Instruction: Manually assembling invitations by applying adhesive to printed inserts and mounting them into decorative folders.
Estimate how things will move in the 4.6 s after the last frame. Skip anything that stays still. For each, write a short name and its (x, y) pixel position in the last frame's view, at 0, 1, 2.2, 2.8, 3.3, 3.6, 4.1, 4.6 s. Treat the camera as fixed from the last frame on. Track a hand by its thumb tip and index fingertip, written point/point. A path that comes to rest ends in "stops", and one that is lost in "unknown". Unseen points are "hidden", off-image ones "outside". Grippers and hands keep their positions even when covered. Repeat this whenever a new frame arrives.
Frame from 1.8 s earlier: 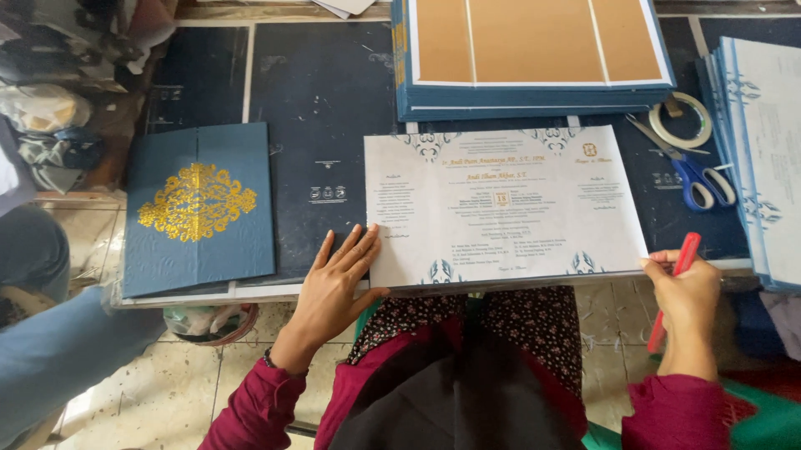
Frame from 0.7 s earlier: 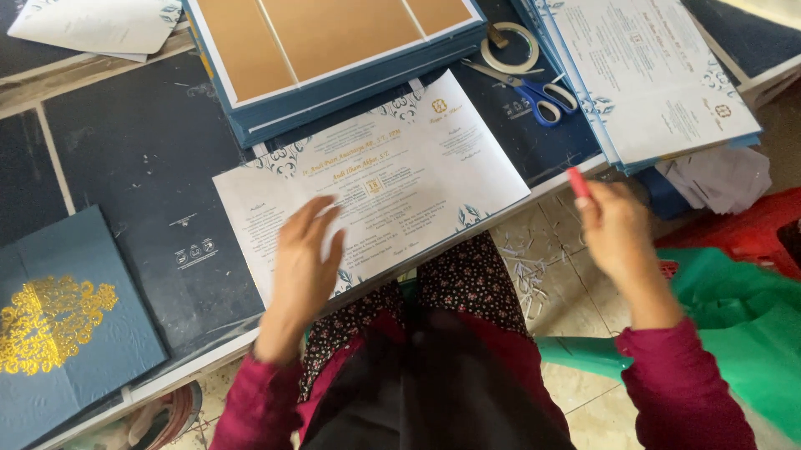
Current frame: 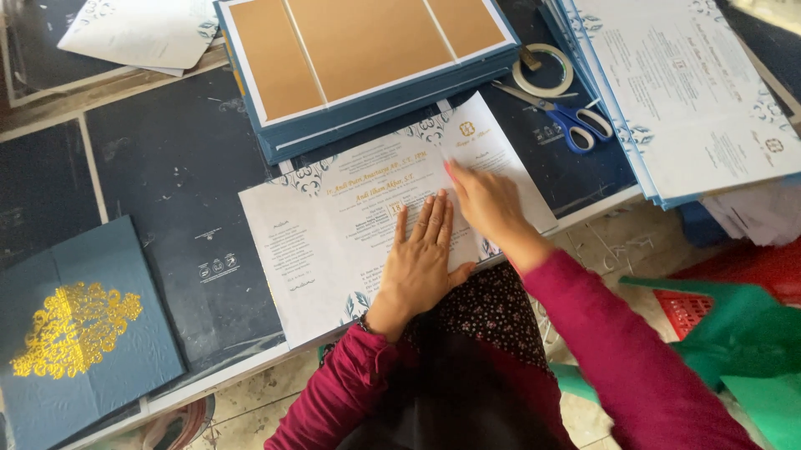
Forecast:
red stick-shaped creasing tool: (473, 200) (510, 278) hidden (465, 279) (438, 285) stops
left hand: (476, 268)/(450, 206) (475, 268)/(447, 208) (476, 273)/(448, 207) (306, 353)/(275, 321) (294, 346)/(280, 325) (258, 254)/(246, 236) (264, 246)/(253, 232) (265, 238)/(263, 226)
right hand: (454, 181)/(445, 168) (497, 267)/(487, 244) (430, 133)/(419, 115) (441, 242)/(432, 217) (407, 247)/(399, 223) stops

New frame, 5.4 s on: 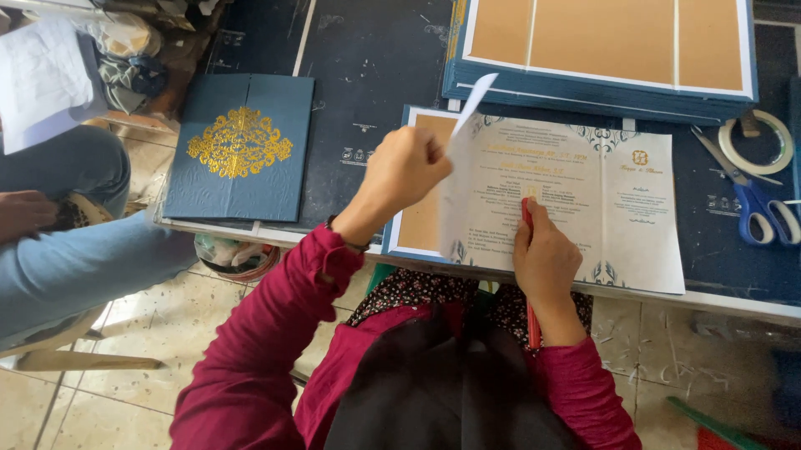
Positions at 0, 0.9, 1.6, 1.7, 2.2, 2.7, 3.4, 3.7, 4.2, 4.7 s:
red stick-shaped creasing tool: (531, 274) (454, 298) (453, 328) (450, 318) (443, 324) (460, 181) (512, 273) (670, 337) (696, 277) (682, 298)
white printed invitation insert: (532, 198) (522, 195) (519, 195) (520, 196) (519, 195) (524, 196) (534, 198) (535, 199) (513, 195) (512, 191)
blue trifold folder with gold ornament: (531, 200) (531, 200) (531, 200) (531, 200) (531, 200) (531, 200) (531, 200) (526, 202) (502, 201) (501, 199)
left hand: (440, 167)/(433, 170) (395, 188)/(389, 188) (395, 189)/(390, 190) (395, 189)/(388, 190) (392, 189)/(388, 190) (391, 190)/(383, 188) (392, 188)/(387, 188) (392, 189)/(389, 189) (363, 181)/(360, 169) (364, 178)/(356, 168)
right hand: (524, 225)/(528, 209) (456, 242)/(461, 222) (450, 282)/(455, 256) (451, 269)/(458, 244) (447, 276)/(453, 252) (465, 131)/(473, 105) (514, 263)/(503, 224) (677, 291)/(688, 267) (650, 244)/(639, 226) (632, 266)/(616, 249)

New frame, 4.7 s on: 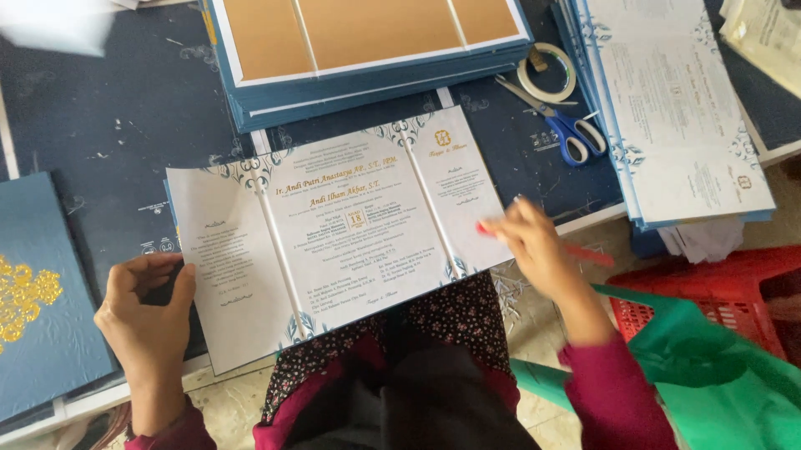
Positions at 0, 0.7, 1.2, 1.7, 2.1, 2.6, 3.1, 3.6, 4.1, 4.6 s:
red stick-shaped creasing tool: (546, 245) (522, 278) (486, 212) (451, 135) (462, 270) (410, 240) (367, 157) (344, 175) (322, 283) (304, 306)
blue trifold folder with gold ornament: (353, 226) (354, 231) (352, 229) (352, 233) (350, 233) (349, 234) (347, 234) (345, 231) (347, 234) (338, 240)
left hand: (185, 270)/(167, 265) (197, 269)/(175, 267) (197, 269)/(181, 276) (200, 268)/(181, 276) (201, 271)/(174, 271) (196, 272)/(172, 270) (192, 273)/(170, 270) (196, 274)/(171, 269) (195, 274)/(179, 270) (176, 306)/(169, 289)
right hand: (498, 232)/(480, 221) (478, 286)/(451, 272) (441, 212)/(418, 211) (404, 134)/(394, 129) (421, 283)/(402, 288) (368, 246)/(372, 254) (319, 155)/(304, 153) (295, 176)/(281, 183) (297, 296)/(249, 317) (262, 331)/(264, 345)

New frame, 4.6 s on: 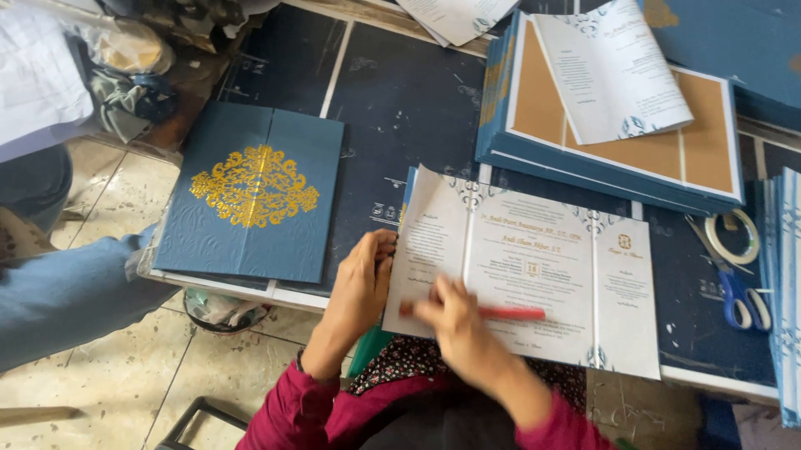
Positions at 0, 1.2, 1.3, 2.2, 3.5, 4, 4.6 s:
red stick-shaped creasing tool: (473, 311) (489, 225) (583, 239) (550, 247) (601, 419) (631, 424) (685, 415)
left hand: (386, 258)/(392, 243) (398, 267)/(401, 248) (399, 266)/(404, 245) (418, 334)/(424, 263) (479, 246)/(460, 191) (501, 288)/(485, 232) (601, 382)/(617, 321)
right hand: (429, 312)/(423, 324) (467, 196)/(468, 217) (574, 216)/(565, 201) (550, 208)/(546, 190) (604, 373)/(611, 347) (634, 381)/(652, 347) (666, 391)/(668, 352)

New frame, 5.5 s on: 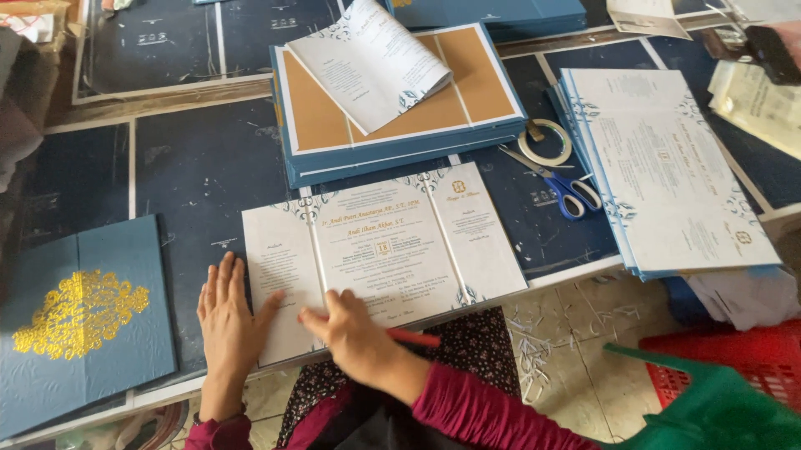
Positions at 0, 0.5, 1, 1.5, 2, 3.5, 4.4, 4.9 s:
red stick-shaped creasing tool: (370, 329) (585, 323) (593, 315) outside hidden (520, 347) (567, 276) (503, 191)
blue trifold folder with gold ornament: hidden hidden hidden (535, 270) (760, 148) (669, 165) stops
blue trifold folder with gold ornament: (397, 87) (397, 87) (397, 87) (397, 87) (397, 89) (398, 265) (403, 256) (402, 253)
left hand: (276, 292)/(236, 261) (293, 298)/(254, 253) (288, 285)/(271, 252) (292, 193)/(300, 180) (349, 149)/(347, 142) (364, 354)/(358, 342) (441, 328)/(427, 285) (476, 317)/(461, 248)
right hand: (343, 317)/(312, 307) (538, 313)/(553, 261) (543, 319)/(528, 275) (751, 294)/(759, 314) outside (514, 307)/(514, 317) (553, 257)/(550, 250) (455, 171)/(462, 170)

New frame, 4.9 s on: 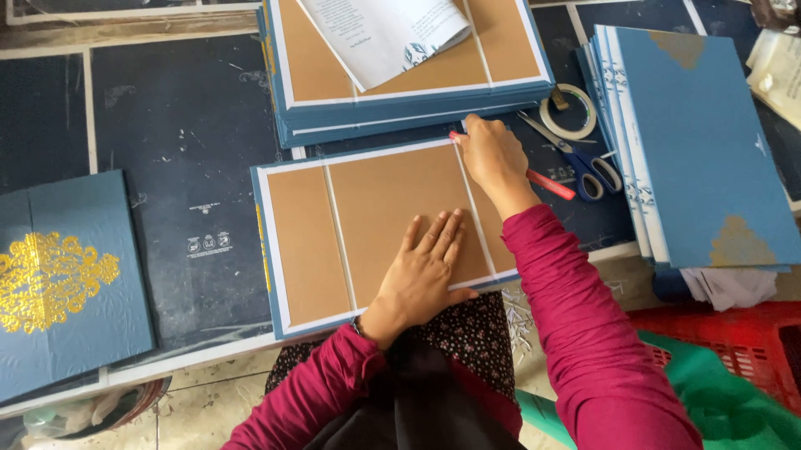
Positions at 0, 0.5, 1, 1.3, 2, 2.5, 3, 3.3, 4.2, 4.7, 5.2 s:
red stick-shaped creasing tool: (513, 166) (532, 196) (582, 311) (570, 304) (437, 328) (396, 190) (399, 211) (489, 265) (507, 248) (430, 271) (420, 316)
white printed invitation insert: (382, 31) (382, 31) (382, 31) (382, 31) (382, 31) (382, 31) (382, 31) (382, 31) outside (438, 120) (506, 284)
left hand: (475, 302)/(465, 228) (480, 299)/(466, 230) (479, 295)/(465, 232) (463, 306)/(455, 235) (359, 334)/(346, 251) (356, 339)/(344, 251) (355, 335)/(344, 251) (354, 197)/(349, 158) (366, 27)/outside (359, 219)/(337, 178) (397, 248)/(391, 233)
right hand: (463, 140)/(470, 139) (470, 175)/(481, 183) (505, 289)/(513, 290) (500, 275)/(508, 278) (361, 319)/(367, 320) (338, 173)/(346, 173) (336, 197)/(348, 201) (459, 221)/(458, 222) (492, 211)/(484, 211) (414, 230)/(420, 225) (419, 214)/(422, 209)

